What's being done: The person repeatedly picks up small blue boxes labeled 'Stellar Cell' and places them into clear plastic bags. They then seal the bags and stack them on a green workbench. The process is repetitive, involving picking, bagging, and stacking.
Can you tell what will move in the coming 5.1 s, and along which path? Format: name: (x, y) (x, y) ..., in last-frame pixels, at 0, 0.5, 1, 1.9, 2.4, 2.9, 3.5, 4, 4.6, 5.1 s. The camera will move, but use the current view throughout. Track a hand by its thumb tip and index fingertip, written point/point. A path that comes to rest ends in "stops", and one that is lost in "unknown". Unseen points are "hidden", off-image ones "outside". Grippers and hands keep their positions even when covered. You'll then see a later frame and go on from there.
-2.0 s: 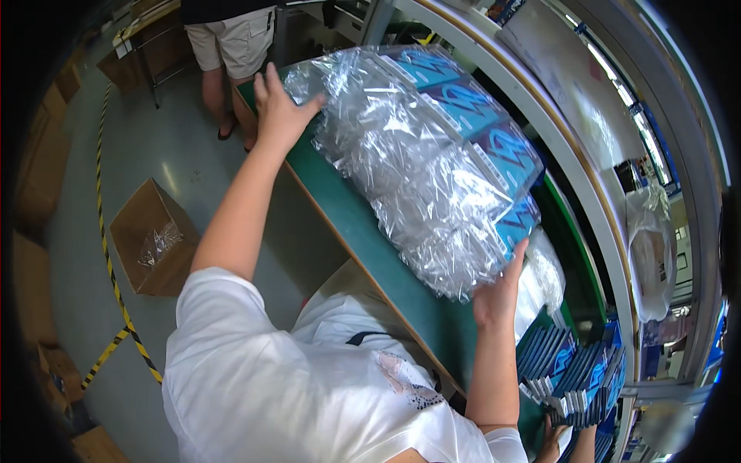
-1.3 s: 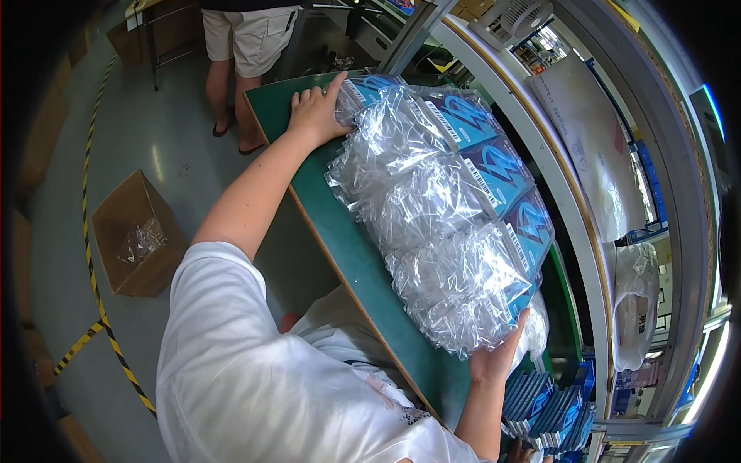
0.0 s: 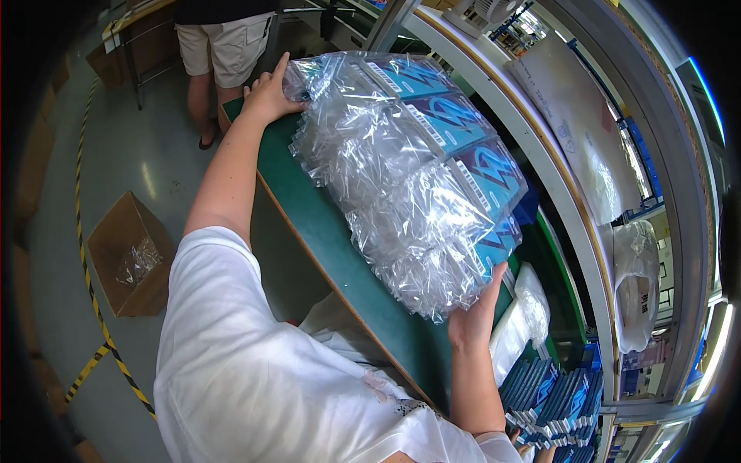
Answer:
pile of bagged blue boxes: (411, 174) (405, 170) (410, 167) (392, 149) stops
blue Stellar Cell box: (544, 388) (544, 388) (544, 388) (544, 388) (537, 383) (545, 399) (496, 395) (497, 384) (505, 385) (496, 378)
left hand: (302, 107)/(287, 53) (292, 107)/(311, 53) (291, 99)/(298, 54) (472, 311)/(495, 282) (479, 362)/(482, 363) (482, 362)/(483, 361) (501, 355)/(509, 354) (503, 337)/(509, 335) (508, 333)/(508, 330) (497, 345)/(508, 344)
right hand: (506, 265)/(475, 243) (502, 259)/(472, 240) (498, 257)/(466, 239) (511, 273)/(471, 248) (525, 373)/(547, 368) (543, 395)/(561, 380) (513, 393)/(505, 363) (511, 379)/(513, 366) (514, 378)/(503, 351) (502, 369)/(503, 356)

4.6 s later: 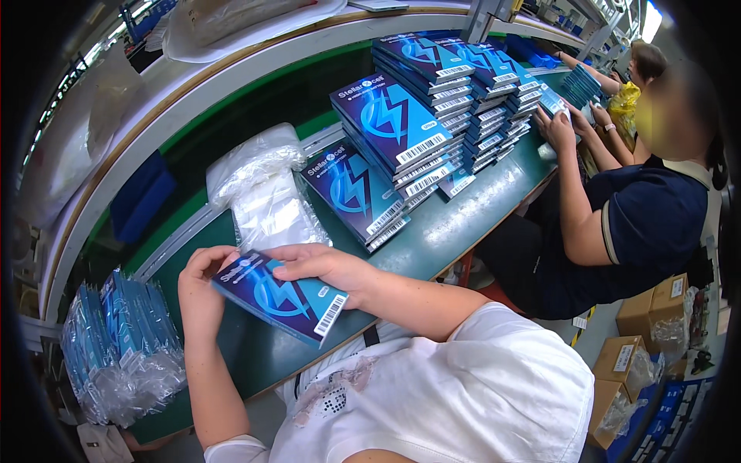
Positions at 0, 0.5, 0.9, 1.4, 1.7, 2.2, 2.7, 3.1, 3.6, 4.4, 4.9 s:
blue Stellar Cell box: (280, 296) (289, 283) (269, 284) (339, 268) (190, 282) (121, 331) hidden hidden hidden (118, 327) (118, 327)
blue Stellar Cell box: (353, 189) (353, 189) (353, 189) (353, 189) (353, 189) (339, 190) (338, 193) (288, 258) (280, 306) (299, 292) (298, 291)
clear plastic bag: (276, 226) (273, 216) (241, 246) (323, 280) (192, 294) (128, 343) hidden hidden hidden hidden (122, 341)
clear plastic bag: hidden hidden hidden hidden hidden (272, 248) (280, 240) (273, 232) (279, 231) (276, 221) (262, 223)
left hand: (235, 257)/(235, 252) (243, 280)/(244, 263) (237, 278)/(237, 253) (223, 311)/(262, 284) (184, 327)/(161, 285) (123, 328)/(110, 320) (263, 281)/(268, 264) (244, 260)/(246, 243) (245, 255)/(245, 247) (252, 268)/(256, 251) (253, 258)/(254, 247)
right hand: (279, 273)/(256, 267) (286, 263)/(285, 241) (272, 285)/(291, 288) (277, 295)/(254, 292) (279, 375)/(226, 335) (321, 209)/(319, 176) (320, 207)/(316, 166) (275, 228)/(270, 213) (283, 286)/(264, 263) (301, 277)/(276, 248) (303, 274)/(279, 242)

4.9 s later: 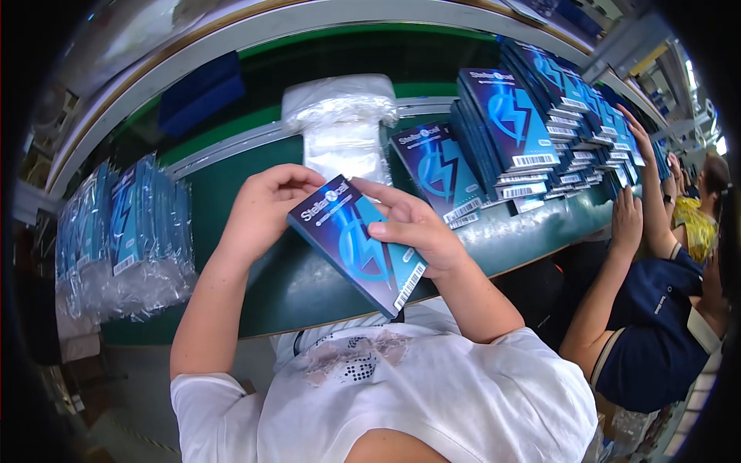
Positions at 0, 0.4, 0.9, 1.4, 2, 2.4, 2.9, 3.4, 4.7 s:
blue Stellar Cell box: (359, 245) (356, 253) (352, 249) (356, 228) (323, 193) (333, 273) (119, 214) (122, 208) (122, 208)
blue Stellar Cell box: (438, 171) (438, 171) (438, 171) (438, 171) (438, 171) (438, 171) (438, 171) (426, 173) (364, 237)
clear plastic bag: (345, 162) (345, 167) (348, 172) (356, 161) (309, 175) (319, 289) (122, 230) (122, 224) (122, 224)
left hand: (316, 193)/(320, 183) (310, 176)/(310, 174) (299, 183)/(304, 178) (302, 209)/(316, 190) (305, 197)/(322, 178) (295, 218)/(350, 213) (140, 235)/(125, 206) (282, 235)/(289, 205) (319, 214)/(323, 208)
right hand: (373, 231)/(349, 188) (365, 239)/(346, 199) (356, 238)/(342, 199) (361, 216)/(364, 194) (352, 254)/(368, 153) (318, 265)/(302, 267) (366, 217)/(354, 197) (412, 191)/(429, 148) (373, 209)/(374, 198)

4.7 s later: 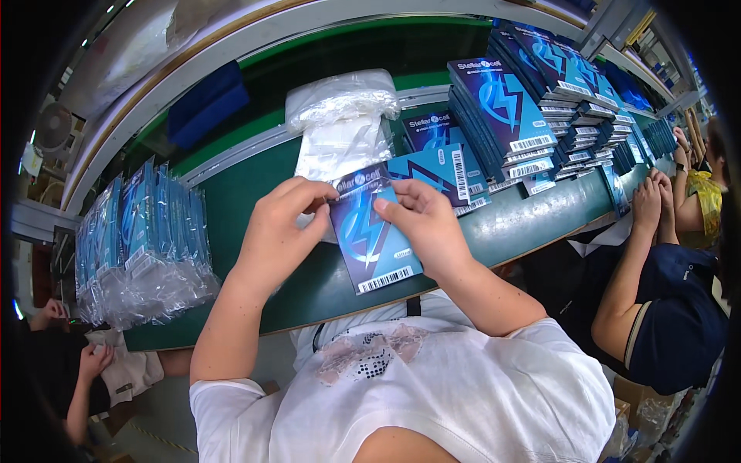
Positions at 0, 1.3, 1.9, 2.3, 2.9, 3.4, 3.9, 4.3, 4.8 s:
blue Stellar Cell box: (373, 228) (259, 184) (335, 198) (319, 245) (313, 265) (313, 267) (308, 269) (322, 216) (267, 267)
clear plastic bag: (344, 168) (265, 205) (344, 188) (320, 223) (319, 247) (322, 252) (320, 254) (335, 215) (265, 287)
left hand: (327, 208)/(330, 202) (232, 200)/(269, 175) (315, 231)/(267, 180) (315, 232)/(311, 206) (322, 258)/(308, 244) (318, 258)/(308, 242) (313, 263)/(308, 240) (302, 228)/(275, 178) (209, 213)/(287, 224)
right hand: (380, 200)/(381, 190) (343, 253)/(299, 225) (380, 151)/(367, 162) (399, 160)/(395, 131) (360, 227)/(361, 217) (383, 263)/(360, 237) (392, 247)/(370, 178) (382, 194)/(380, 186) (274, 302)/(244, 284)

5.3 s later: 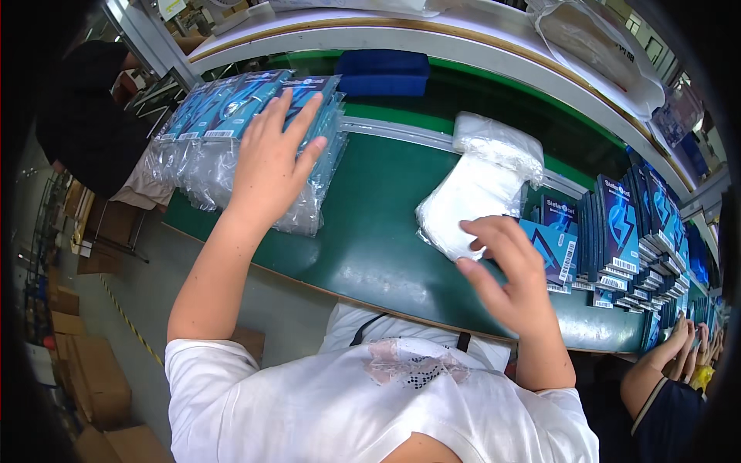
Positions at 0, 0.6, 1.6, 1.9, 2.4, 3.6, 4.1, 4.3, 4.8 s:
blue Stellar Cell box: (295, 110) (281, 113) (281, 113) (281, 113) (281, 113) hidden hidden hidden hidden
blue Stellar Cell box: (542, 249) (525, 247) (470, 288) (484, 259) (492, 205) (301, 108) (281, 102) stops
blue Stellar Cell box: (559, 218) (559, 218) (559, 218) (559, 218) (559, 218) (559, 218) (559, 218) (559, 218) (545, 232)
clear plastic bag: (469, 206) (469, 206) (482, 203) (484, 207) (492, 191) (298, 121) (274, 117) stops
stack of clear plastic bags: (484, 183) (484, 183) (484, 183) (484, 183) (484, 183) (484, 183) (488, 194) (494, 193) (504, 191)
left hand: (312, 134)/(307, 100) (421, 227)/(446, 213) (449, 220)/(454, 214) (464, 238)/(466, 216) (488, 214)/(496, 213) (324, 107)/(315, 70) (460, 206)/(459, 184) (476, 224)/(469, 195) (456, 242)/(467, 239)
right hand: (465, 267)/(469, 228) (526, 275)/(537, 225) (487, 275)/(479, 247) (503, 253)/(504, 255) (486, 258)/(536, 190) (491, 245)/(502, 216) (493, 235)/(521, 220) (499, 247)/(527, 218) (524, 240)/(548, 217)

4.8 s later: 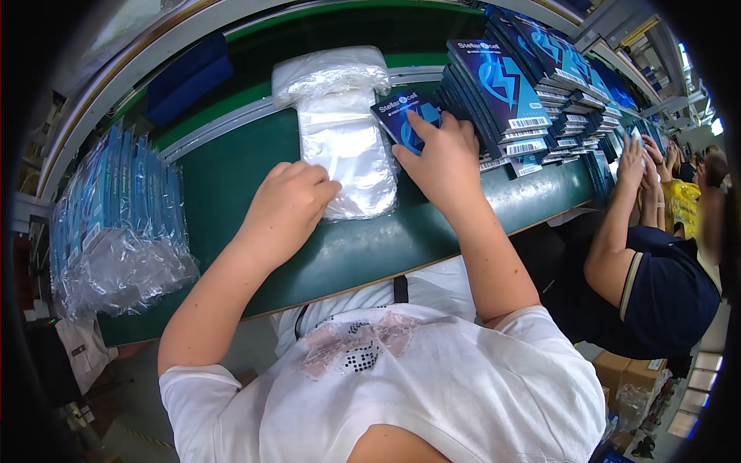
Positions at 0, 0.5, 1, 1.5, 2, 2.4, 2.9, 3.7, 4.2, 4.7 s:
blue Stellar Cell box: (419, 133) (394, 240) (379, 216) (339, 167) (378, 181) (210, 206) (201, 210) stops
blue Stellar Cell box: hidden (439, 147) (439, 147) (439, 147) (439, 147) (432, 145) (426, 147) (390, 218) (375, 188) (379, 100)
clear plastic bag: (347, 162) (344, 149) (340, 144) (316, 131) (359, 198) (212, 219) stops
clear plastic bag: hidden hidden hidden hidden hidden (350, 158) (350, 155) (340, 144) (351, 132) (400, 131)
left hand: (324, 200)/(334, 189) (328, 176)/(332, 166) (316, 187)/(315, 182) (310, 153)/(318, 135) (284, 195)/(339, 188) (244, 226)/(212, 192) (327, 198)/(337, 187) (322, 164)/(325, 158) (326, 169)/(319, 153) (368, 191)/(392, 170)
right hand: (402, 153)/(417, 116) (410, 207)/(385, 186) (385, 190)/(375, 167) (354, 195)/(359, 169) (328, 254)/(317, 248) (414, 141)/(434, 103) (413, 151)/(426, 110) (393, 197)/(370, 165) (400, 175)/(411, 167) (422, 166)/(433, 103)

